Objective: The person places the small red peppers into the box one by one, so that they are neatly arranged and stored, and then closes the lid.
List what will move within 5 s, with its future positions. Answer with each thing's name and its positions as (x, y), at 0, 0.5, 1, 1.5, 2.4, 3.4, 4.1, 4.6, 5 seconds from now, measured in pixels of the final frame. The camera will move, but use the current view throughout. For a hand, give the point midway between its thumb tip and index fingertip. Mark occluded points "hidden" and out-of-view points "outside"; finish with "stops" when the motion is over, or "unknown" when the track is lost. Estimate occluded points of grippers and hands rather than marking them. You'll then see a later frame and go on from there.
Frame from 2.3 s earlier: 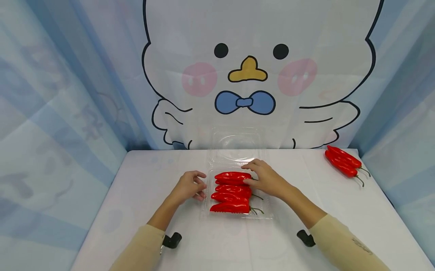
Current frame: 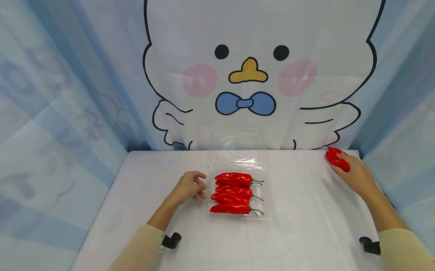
small red pepper: (338, 162) (338, 162) (339, 162) (339, 162) (337, 165) (336, 166) (332, 167) (322, 165) (312, 161)
right hand: (335, 162) (343, 163) (347, 166) (348, 168) (343, 169) (341, 170) (336, 170) (326, 169) (316, 165)

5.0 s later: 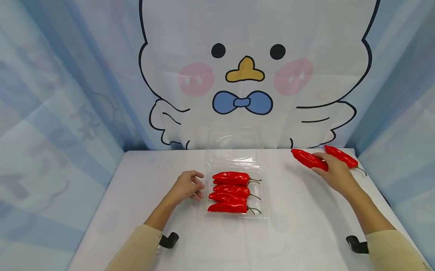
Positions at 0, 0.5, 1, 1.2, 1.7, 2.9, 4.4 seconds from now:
small red pepper: (309, 160) (292, 156) (274, 159) (265, 162) (248, 172) (231, 185) (228, 186)
right hand: (313, 164) (297, 158) (279, 161) (270, 164) (254, 173) (238, 184) (235, 186)

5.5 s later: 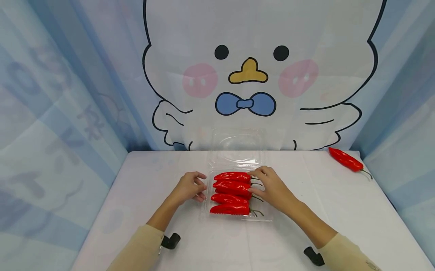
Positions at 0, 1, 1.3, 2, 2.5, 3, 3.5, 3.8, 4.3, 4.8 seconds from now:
right hand: (250, 182) (304, 166) (319, 162) (348, 162) (349, 159) (346, 162) (347, 161) (347, 160) (347, 162) (347, 164)

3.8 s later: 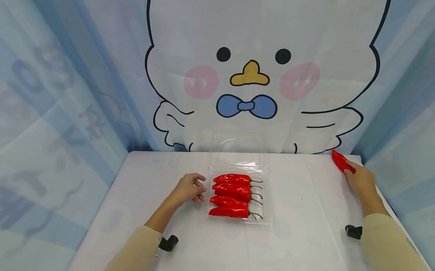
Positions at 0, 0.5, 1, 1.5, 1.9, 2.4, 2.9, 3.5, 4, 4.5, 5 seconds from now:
small red pepper: (343, 162) (344, 164) (344, 166) (334, 166) (322, 166) (303, 168) (285, 172) (263, 180) (249, 188) (235, 194) (230, 196)
right hand: (348, 164) (348, 166) (347, 168) (337, 169) (324, 170) (308, 172) (290, 177) (268, 185) (253, 193) (244, 198) (238, 200)

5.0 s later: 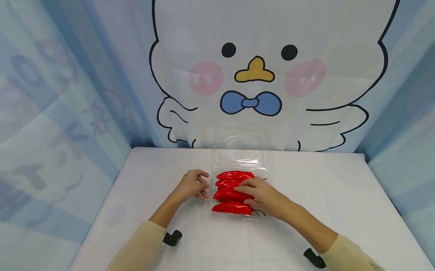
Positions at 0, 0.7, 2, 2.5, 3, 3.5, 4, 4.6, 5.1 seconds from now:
clear plastic box with hinged lid: (240, 178) (240, 178) (240, 178) (240, 178) (240, 178) (240, 178) (240, 172) stops
right hand: (241, 197) (237, 197) (255, 164) (268, 145) (270, 140) (268, 139) (268, 134) (269, 131) (273, 138)

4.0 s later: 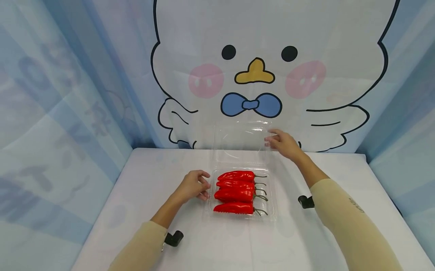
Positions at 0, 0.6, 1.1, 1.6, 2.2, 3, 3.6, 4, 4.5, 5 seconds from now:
clear plastic box with hinged lid: (241, 174) (242, 171) (242, 173) (243, 179) (242, 185) stops
left hand: (212, 181) (212, 178) (212, 177) (212, 177) (209, 175) (209, 190) (209, 205) stops
right hand: (269, 135) (269, 132) (274, 139) (278, 153) (278, 170) (276, 184) (277, 193) (278, 207) (277, 210) (276, 211)

